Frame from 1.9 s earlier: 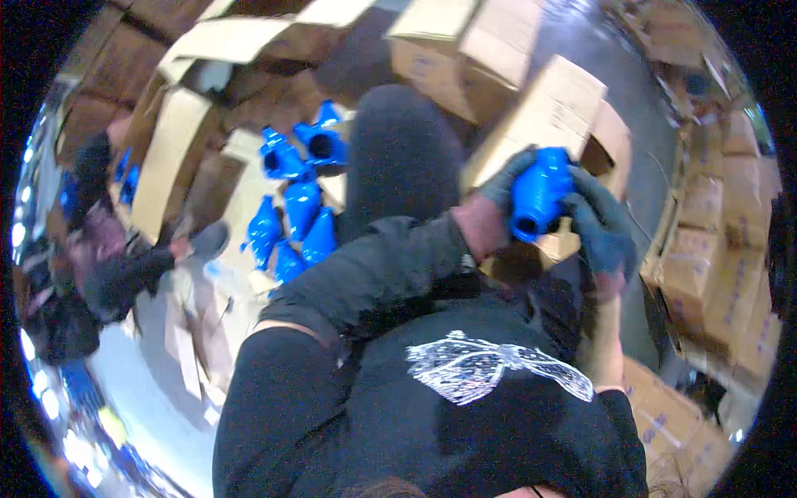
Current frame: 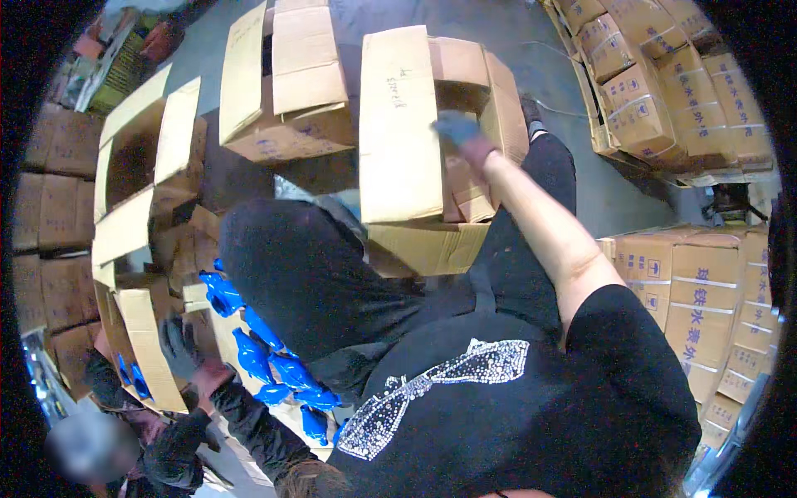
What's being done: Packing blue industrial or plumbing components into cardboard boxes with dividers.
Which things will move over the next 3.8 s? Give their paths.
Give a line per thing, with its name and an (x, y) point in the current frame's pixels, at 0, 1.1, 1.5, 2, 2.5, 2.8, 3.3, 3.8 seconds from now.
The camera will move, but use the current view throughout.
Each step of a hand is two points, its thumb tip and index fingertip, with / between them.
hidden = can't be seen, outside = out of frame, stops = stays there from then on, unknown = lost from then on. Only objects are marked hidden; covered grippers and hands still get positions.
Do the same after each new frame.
blue water meter casing: hidden (387, 152) (379, 151) (404, 163) (457, 193) (490, 159) (513, 154) (529, 163)
blue water meter casing: hidden (393, 101) (382, 103) (408, 97) (463, 103) (448, 117) (462, 133) (471, 123)
small cardboard divider piece: hidden (377, 124) (370, 126) (395, 119) (463, 140) (451, 143) (478, 138) (499, 149)
open cardboard box with dividers: (438, 149) (399, 150) stops
left hand: (180, 329)/(170, 319) (327, 137)/(319, 135) (328, 135)/(320, 133) (371, 123)/(368, 126) (424, 129)/(437, 124) (426, 138)/(425, 125) (455, 157)/(453, 141) (468, 181)/(467, 151)
right hand: (434, 129)/(430, 116) (377, 141)/(384, 131) (395, 141)/(388, 130) (412, 142)/(409, 124) (496, 151)/(473, 127) (503, 132)/(473, 121) (503, 120)/(486, 122) (528, 141)/(506, 141)

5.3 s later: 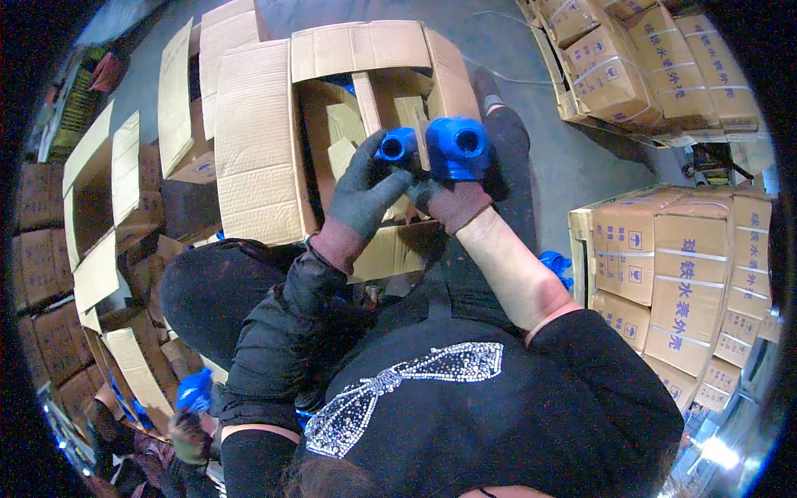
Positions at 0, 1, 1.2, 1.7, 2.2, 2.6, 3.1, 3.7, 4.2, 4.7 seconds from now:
blue water meter casing: (457, 148) (455, 151) (455, 149) (449, 130) (457, 141) (457, 136) (443, 128) (416, 156) (132, 334) (217, 338)
blue water meter casing: (397, 147) (396, 152) (395, 151) (395, 146) (400, 152) (403, 150) (398, 148) (392, 115) (350, 182) (350, 186)
small cardboard divider piece: (422, 147) (419, 151) (419, 150) (422, 138) (428, 149) (430, 144) (415, 138) (416, 98) hidden hidden
left hand: (408, 177)/(389, 137) (394, 169)/(389, 148) (392, 163)/(388, 145) (384, 155)/(381, 138) (388, 162)/(384, 149) (394, 162)/(389, 147) (382, 132)/(375, 129) (407, 216)/(373, 157) (173, 353)/(166, 327) (230, 341)/(218, 342)
right hand: (405, 169)/(402, 148) (398, 168)/(392, 144) (400, 171)/(396, 145) (444, 139)/(422, 131) (449, 147)/(430, 141) (442, 151)/(440, 137) (409, 147)/(411, 157) (433, 152)/(421, 131) (380, 207)/(372, 181) (381, 205)/(377, 181)

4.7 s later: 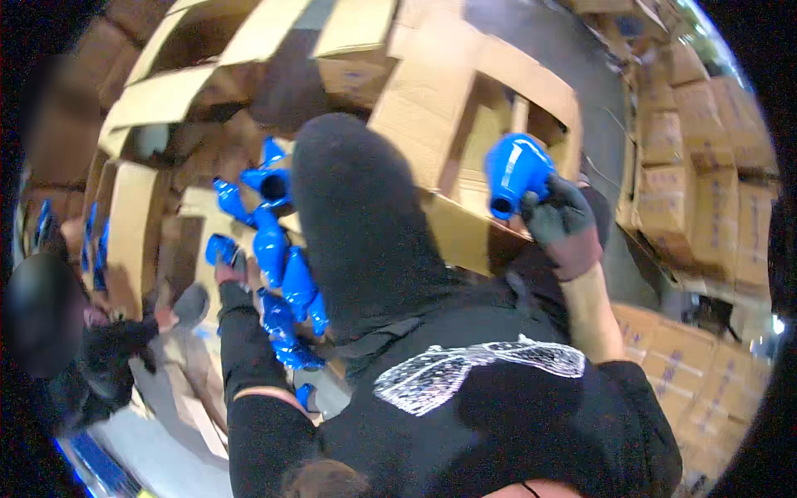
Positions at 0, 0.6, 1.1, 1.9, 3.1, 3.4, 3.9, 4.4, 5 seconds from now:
blue water meter casing: (223, 249) (258, 263) (258, 263) hidden hidden hidden hidden hidden hidden
blue water meter casing: (517, 173) (502, 268) (474, 262) (469, 281) (485, 270) (485, 273) (474, 272) (473, 276) (480, 268)
left hand: (236, 259)/(221, 253) (518, 280)/(529, 234) (493, 264)/(492, 250) (495, 288)/(494, 256) (505, 279)/(498, 254) (505, 281)/(498, 259) (496, 282)/(496, 259) (482, 282)/(476, 254) (487, 281)/(485, 249)
right hand: (536, 200)/(538, 182) (525, 261)/(505, 234) (511, 279)/(492, 271) (499, 261)/(495, 246) (507, 261)/(505, 250) (508, 260)/(505, 253) (497, 244)/(493, 236) (502, 254)/(475, 245) (494, 232)/(473, 237)

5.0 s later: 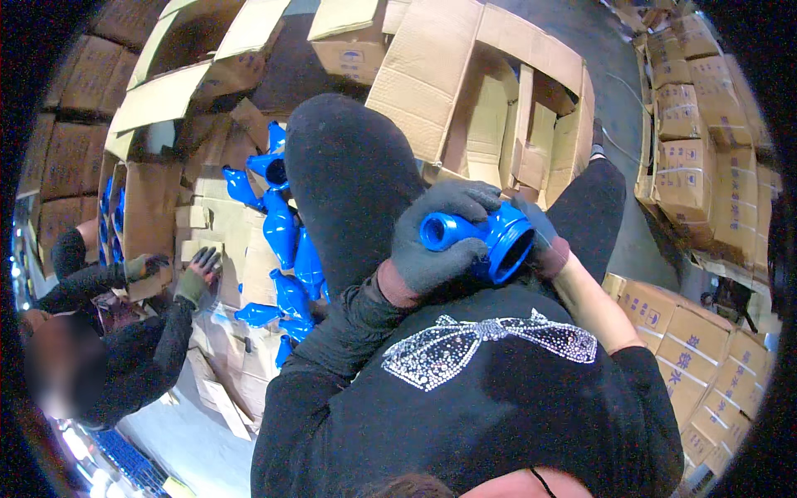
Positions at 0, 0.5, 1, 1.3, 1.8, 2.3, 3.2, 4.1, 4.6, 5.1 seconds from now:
blue water meter casing: (483, 239) (486, 233) (492, 228) (492, 221) (503, 215) (505, 214) (497, 240) (485, 227) stops
left hand: (483, 251)/(480, 218) (496, 247)/(499, 219) (498, 247)/(499, 213) (495, 244)/(496, 198) (502, 246)/(492, 181) (504, 244)/(493, 180) (515, 262)/(515, 213) (502, 250)/(492, 212) (508, 252)/(493, 217) (505, 256)/(502, 215)
right hand: (502, 202)/(482, 207) (493, 174)/(467, 189) (505, 173)/(482, 185) (508, 183)/(492, 184) (527, 200)/(522, 174) (530, 195)/(525, 172) (477, 253)/(458, 221) (474, 233)/(459, 221) (478, 218)/(463, 217) (478, 224)/(462, 216)

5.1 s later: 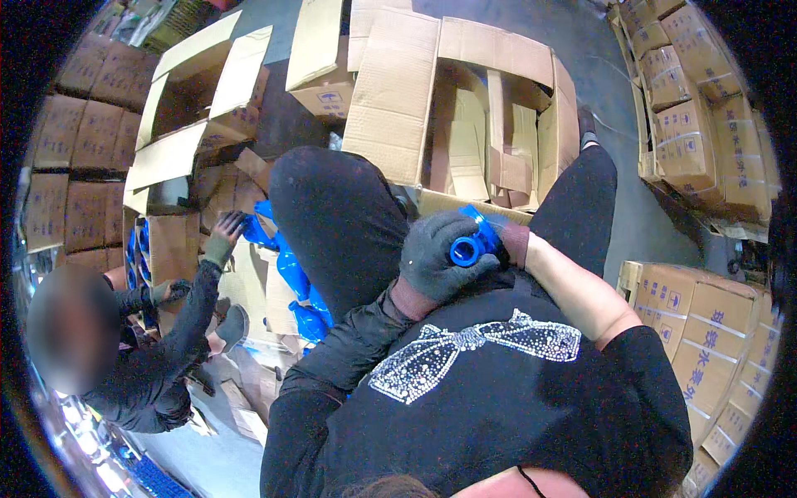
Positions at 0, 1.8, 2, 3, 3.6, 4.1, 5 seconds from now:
blue water meter casing: (474, 242) (507, 203) (506, 199) (476, 231) stops
left hand: (488, 265)/(475, 226) (485, 251)/(465, 201) (487, 251)/(461, 200) (486, 255)/(467, 214) (486, 253)/(469, 214) (456, 229)/(440, 194) (454, 212)/(443, 184)
right hand: (466, 236)/(452, 231) (554, 159)/(541, 146) (559, 155)/(544, 140) (474, 219)/(459, 217) (469, 228)/(455, 231) (540, 252)/(537, 235) (519, 258)/(519, 243)

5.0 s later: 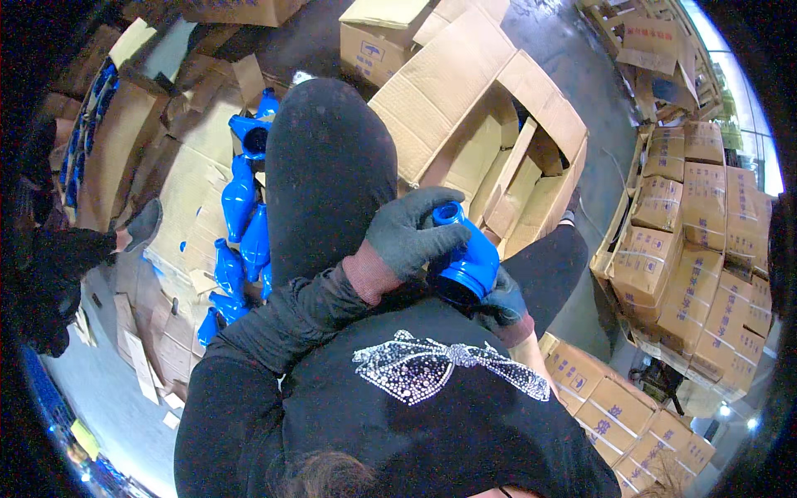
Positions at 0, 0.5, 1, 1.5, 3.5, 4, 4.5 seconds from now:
blue water meter casing: (464, 258) (467, 258) (481, 224) (474, 227) (51, 228) hidden hidden
blue casing with cardboard divider: hidden hidden hidden hidden hidden (516, 101) (488, 149)
left hand: (461, 236)/(457, 202) (456, 229)/(456, 201) (463, 225)/(458, 167) (406, 251)/(409, 184) (80, 233)/(72, 210) (91, 136)/(89, 129) (393, 40)/(396, 24)
right hand: (480, 298)/(483, 283) (488, 306)/(498, 293) (524, 255)/(510, 225) (543, 253)/(535, 225) (488, 124)/(498, 102) (507, 91)/(519, 96) (507, 153)/(501, 147)

